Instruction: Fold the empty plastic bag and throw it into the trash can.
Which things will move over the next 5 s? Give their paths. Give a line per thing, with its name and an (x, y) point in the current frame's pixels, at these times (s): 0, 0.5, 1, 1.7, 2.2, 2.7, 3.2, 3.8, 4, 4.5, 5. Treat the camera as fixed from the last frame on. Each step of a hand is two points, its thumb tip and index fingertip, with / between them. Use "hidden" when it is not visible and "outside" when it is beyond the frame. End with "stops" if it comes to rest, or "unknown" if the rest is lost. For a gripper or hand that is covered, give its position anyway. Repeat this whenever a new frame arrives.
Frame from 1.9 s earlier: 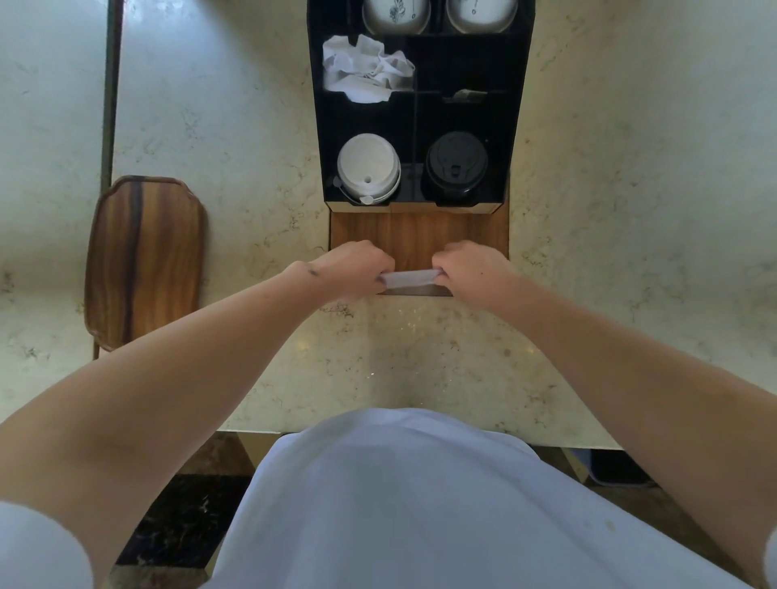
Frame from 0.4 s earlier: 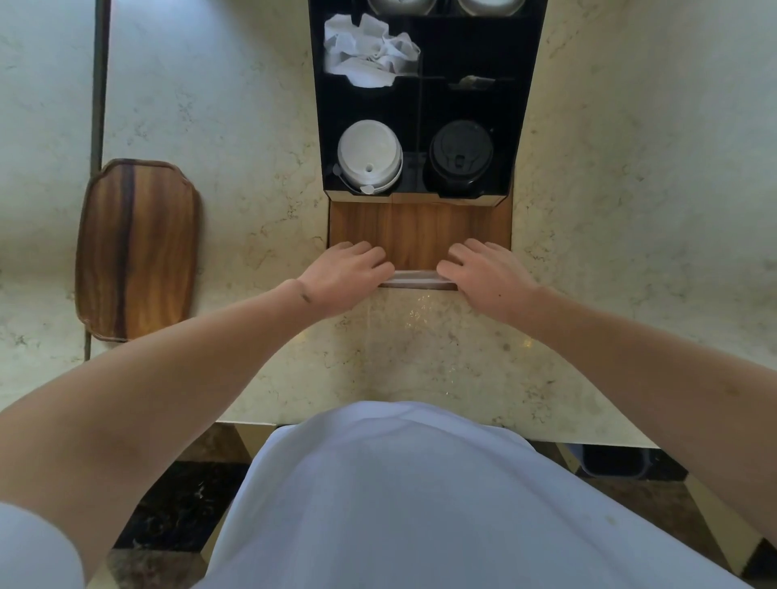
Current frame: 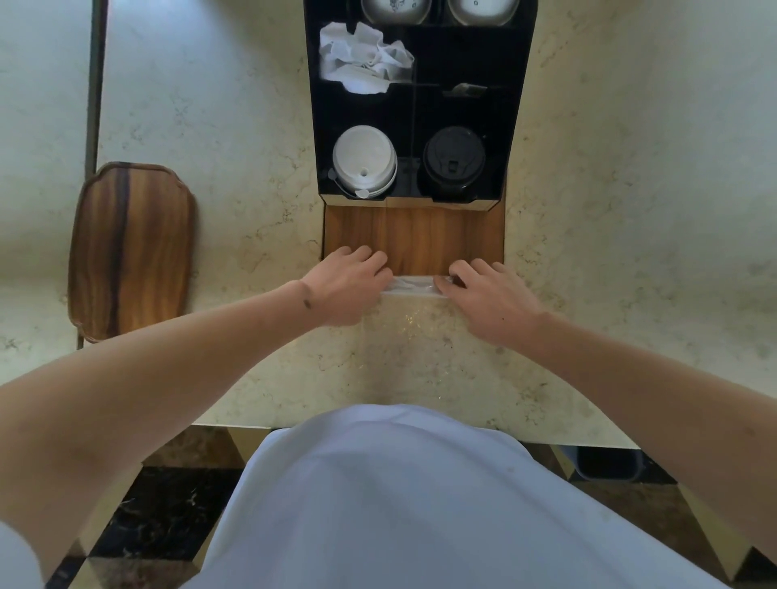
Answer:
clear plastic bag: (412, 290) (410, 290) (409, 296) (406, 303) (405, 304) (401, 302) (404, 317) (398, 330) (394, 330) (395, 334) (400, 334)
left hand: (357, 293)/(373, 283) (383, 292)/(375, 274) (378, 294)/(383, 290) (363, 306)/(364, 299) (374, 310)/(374, 281) (379, 307)/(387, 294) (368, 311)/(374, 308) (383, 338)/(369, 320) (374, 333)/(371, 310) (367, 330)/(372, 325) (365, 329)/(369, 327)
right hand: (462, 299)/(441, 274) (433, 292)/(437, 270) (435, 292)/(435, 292) (454, 309)/(441, 290) (431, 311)/(436, 291) (433, 300)/(423, 296) (436, 317)/(431, 304) (416, 324)/(423, 324) (417, 327)/(422, 324) (417, 328)/(419, 323) (431, 328)/(426, 328)

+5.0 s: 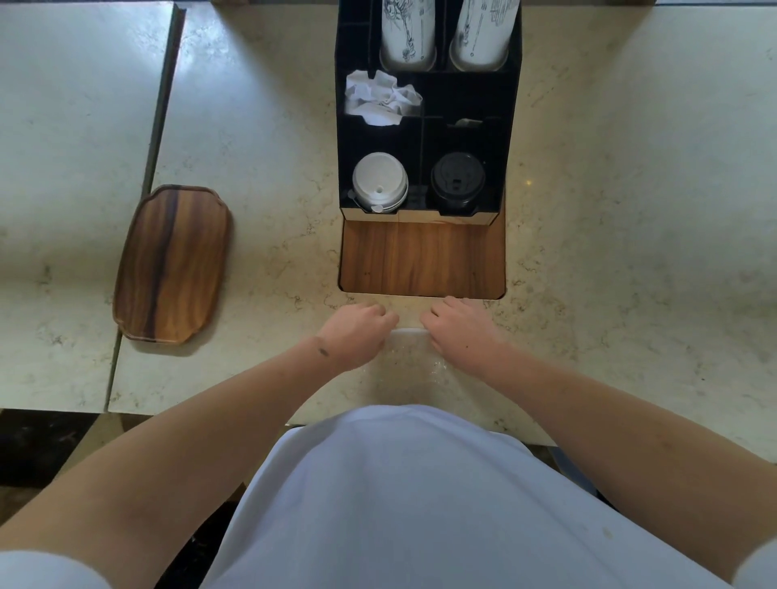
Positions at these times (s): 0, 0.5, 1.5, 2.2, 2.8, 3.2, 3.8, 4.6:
clear plastic bag: (410, 334) (412, 344) (412, 335) (406, 336) (404, 337) (406, 350) (405, 353) (411, 374)
left hand: (377, 328)/(381, 328) (386, 338)/(390, 335) (373, 333)/(382, 327) (389, 343)/(381, 326) (379, 336)/(380, 330) (369, 348)/(375, 345) (384, 349)/(379, 344) (384, 388)/(386, 368)
right hand: (439, 327)/(435, 329) (447, 340)/(436, 334) (448, 333)/(439, 329) (428, 335)/(431, 330) (432, 332)/(432, 333) (447, 349)/(433, 342) (428, 344)/(428, 340) (439, 384)/(433, 372)

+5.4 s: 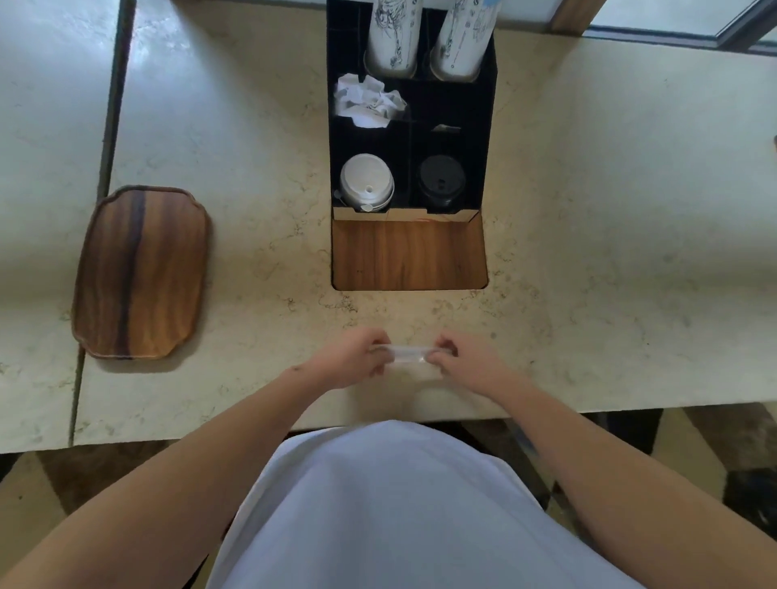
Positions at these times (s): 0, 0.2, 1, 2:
clear plastic bag: (409, 355) (407, 355) (602, 457) (753, 537)
left hand: (389, 353)/(386, 360) (382, 347)/(379, 353) (594, 444)/(589, 457) (758, 503)/(745, 509)
right hand: (427, 354)/(435, 356) (433, 360)/(435, 360) (591, 457)/(579, 462) (763, 575)/(750, 565)

